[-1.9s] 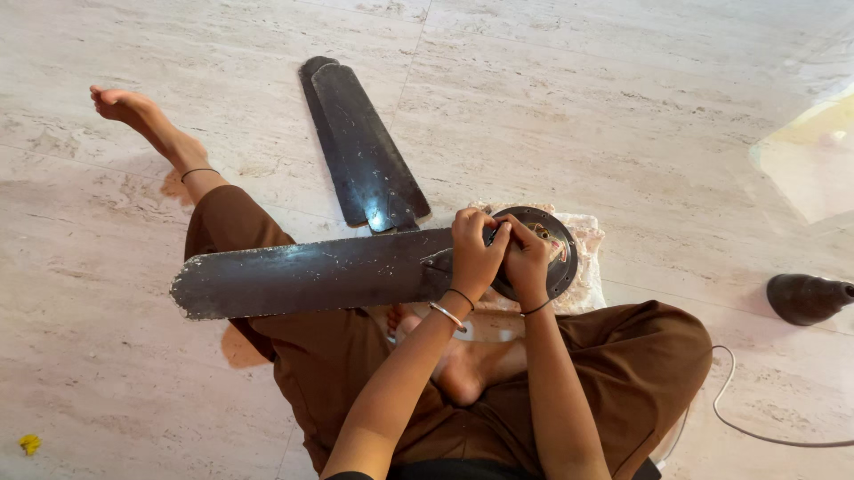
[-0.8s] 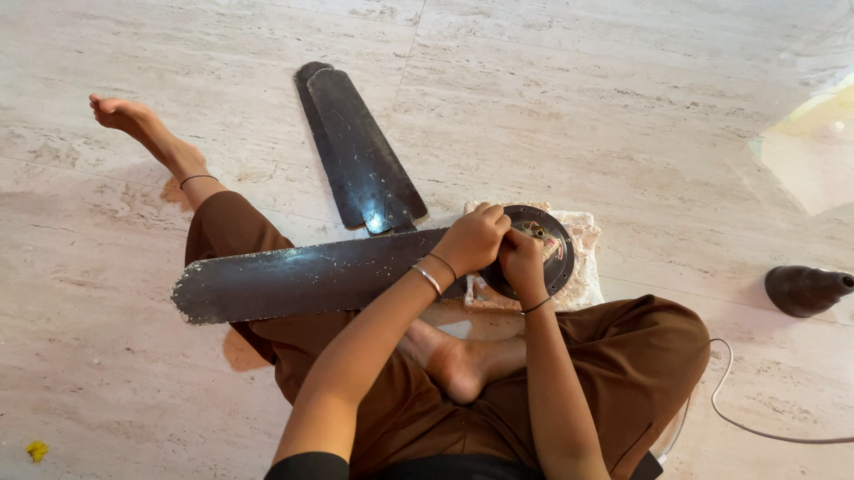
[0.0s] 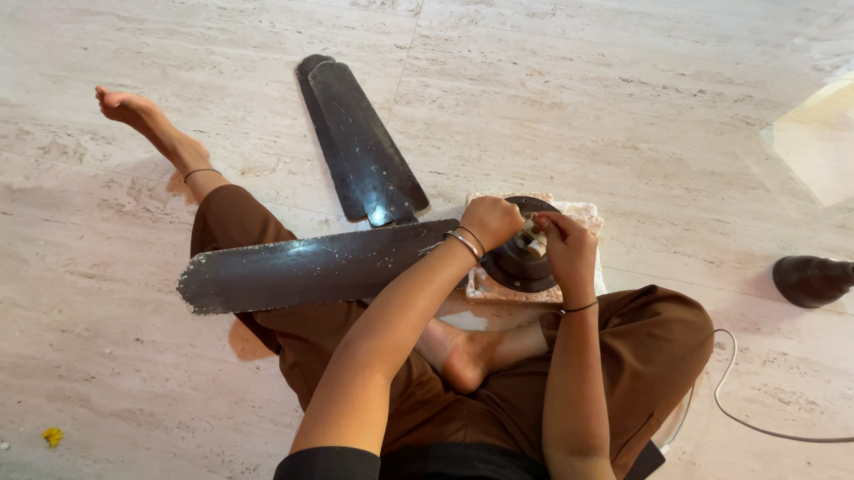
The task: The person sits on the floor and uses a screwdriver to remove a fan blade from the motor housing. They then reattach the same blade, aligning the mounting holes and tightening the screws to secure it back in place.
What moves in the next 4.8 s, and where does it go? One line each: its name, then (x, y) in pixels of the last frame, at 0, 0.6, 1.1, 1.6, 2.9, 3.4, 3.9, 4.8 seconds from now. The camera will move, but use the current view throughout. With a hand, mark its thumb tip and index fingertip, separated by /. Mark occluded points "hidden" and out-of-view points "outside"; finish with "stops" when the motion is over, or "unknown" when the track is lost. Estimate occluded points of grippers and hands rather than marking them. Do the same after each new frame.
black-handled screwdriver: (527, 217) hidden hidden (541, 211) (509, 199) (495, 204) (492, 207) hidden
black fan blade with chipped edges: (323, 267) (323, 267) (323, 267) (318, 273) (332, 211) (331, 208) (327, 208) (334, 209)
left hand: (506, 219)/(503, 225) (502, 230)/(500, 229) (507, 216)/(503, 219) (434, 296)/(451, 260) (425, 263)/(428, 239) (423, 264)/(428, 238) (444, 239)/(446, 218) (489, 217)/(488, 208)
right hand: (542, 217)/(540, 210) (499, 243)/(498, 240) (496, 236)/(495, 238) (510, 232)/(509, 232) (488, 204)/(508, 189) (485, 215)/(493, 198) (478, 219)/(488, 200) (480, 222)/(480, 217)

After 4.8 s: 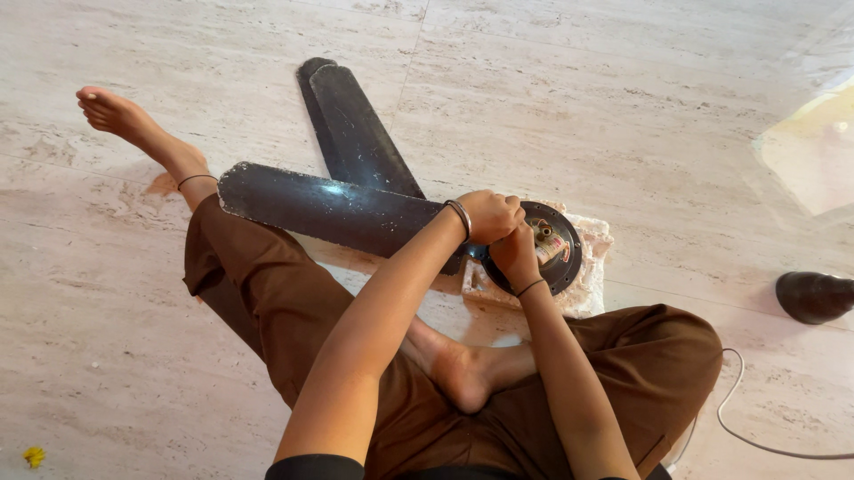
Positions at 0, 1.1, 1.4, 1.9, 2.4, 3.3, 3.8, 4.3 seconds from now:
left hand: (507, 223)/(506, 214) (502, 221)/(501, 211) (500, 216)/(490, 214) (506, 206)/(504, 208) (524, 219)/(517, 197) (502, 220)/(507, 210) (506, 225)/(509, 214) (518, 205)/(502, 225)

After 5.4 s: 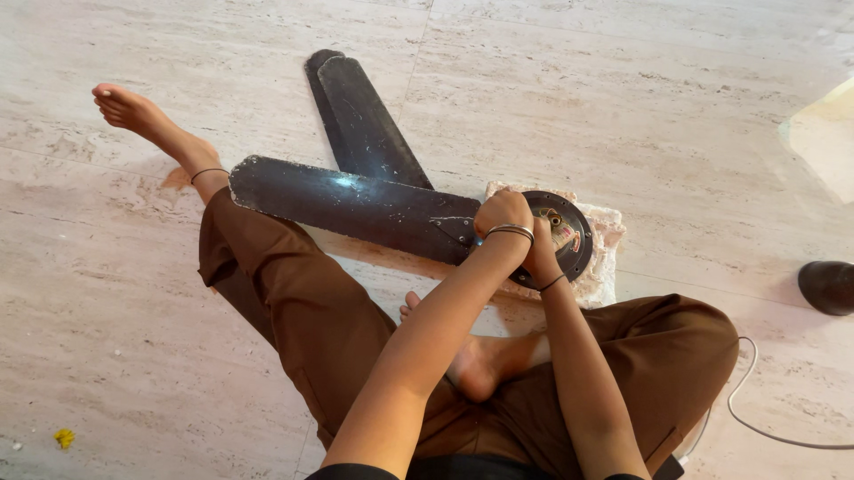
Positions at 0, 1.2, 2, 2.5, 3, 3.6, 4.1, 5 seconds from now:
left hand: (512, 207)/(506, 211) (519, 206)/(517, 210) (518, 208)/(494, 208) (512, 195)/(512, 195) (529, 209)/(507, 200) (530, 203)/(505, 209) (532, 194)/(518, 208) (506, 203)/(511, 205)
right hand: (505, 233)/(510, 232) (510, 228)/(512, 228) (503, 221)/(496, 218) (506, 220)/(500, 216) (506, 221)/(505, 220) (506, 222)/(506, 219) (514, 222)/(511, 216) (504, 234)/(502, 232)

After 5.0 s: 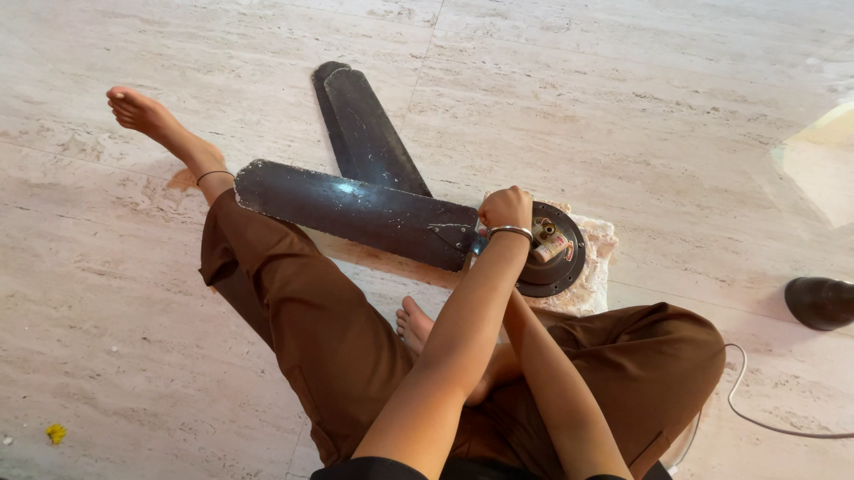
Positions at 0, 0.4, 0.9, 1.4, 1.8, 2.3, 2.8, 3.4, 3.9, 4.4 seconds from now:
black-handled screwdriver: hidden hidden hidden hidden hidden (491, 236) (514, 228) (516, 221) (512, 227) (496, 281)
left hand: (497, 216)/(502, 218) (529, 232)/(527, 223) (493, 233)/(488, 225) (509, 228)/(505, 228) (512, 223)/(509, 223) (466, 219)/(469, 219) (497, 222)/(511, 205) (398, 256)/(393, 257) (398, 247)/(391, 248) (399, 248)/(394, 249)
right hand: (495, 246)/(493, 243) (511, 245)/(509, 243) (504, 240)/(503, 238) (499, 240)/(503, 243) (501, 240)/(509, 235) (491, 236)/(494, 222) (512, 228)/(513, 218) (495, 223)/(520, 217) (494, 223)/(508, 220) (481, 275)/(498, 272)

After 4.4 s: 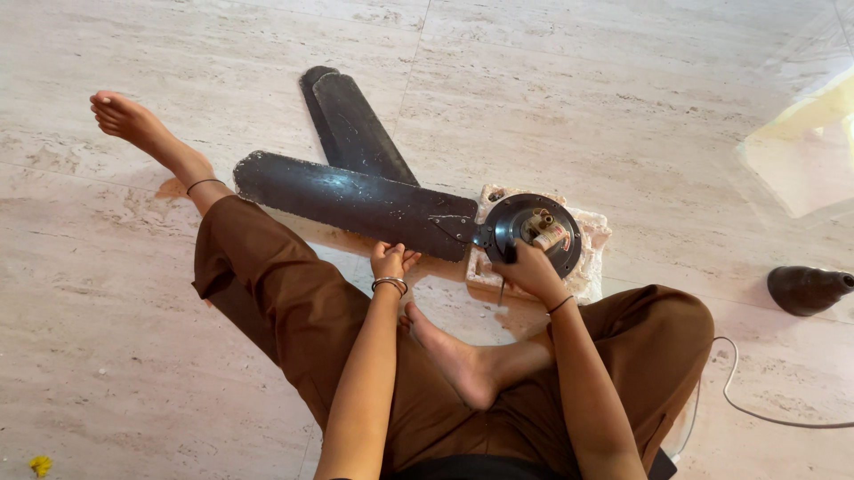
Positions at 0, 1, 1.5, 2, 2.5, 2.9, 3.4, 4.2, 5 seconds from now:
black-handled screwdriver: (507, 273) (509, 276) (539, 205) (526, 197) (521, 199) (525, 201) (558, 207) (510, 277) (518, 269)
black fan blade with chipped edges: (355, 204) (354, 216) (347, 229) (346, 228) (348, 225) (345, 227) (347, 223) (358, 205) (359, 205)
left hand: (401, 244)/(395, 244) (408, 241)/(402, 249) (415, 244)/(416, 250) (412, 246)/(413, 253) (427, 248)/(435, 264) (428, 251)/(439, 267) (435, 251)/(440, 265) (434, 241)/(436, 253) (419, 239)/(423, 240)
right hand: (492, 268)/(508, 264) (502, 285)/(510, 281) (521, 206)/(528, 199) (512, 200)/(518, 194) (509, 201)/(512, 197) (509, 202)/(513, 199) (538, 210)/(542, 209) (512, 288)/(518, 280) (526, 277)/(525, 271)

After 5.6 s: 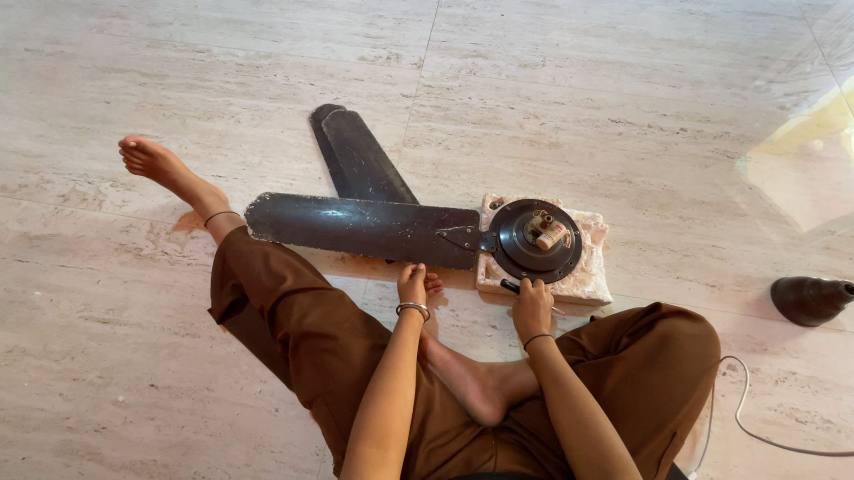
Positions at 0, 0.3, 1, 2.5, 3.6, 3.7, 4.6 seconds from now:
black-handled screwdriver: (516, 289) (516, 289) (527, 225) (470, 183) (549, 261) (548, 267) (544, 271)
left hand: (421, 265)/(426, 266) (421, 264)/(425, 266) (361, 253)/(366, 250) (405, 262)/(393, 261) (471, 299)/(475, 273) (474, 305)/(482, 276) (469, 306)/(482, 281)
right hand: (523, 297)/(523, 291) (523, 296)/(523, 290) (519, 240)/(535, 253) (461, 182)/(460, 158) (556, 259)/(559, 244) (554, 261)/(559, 245) (553, 259)/(555, 252)

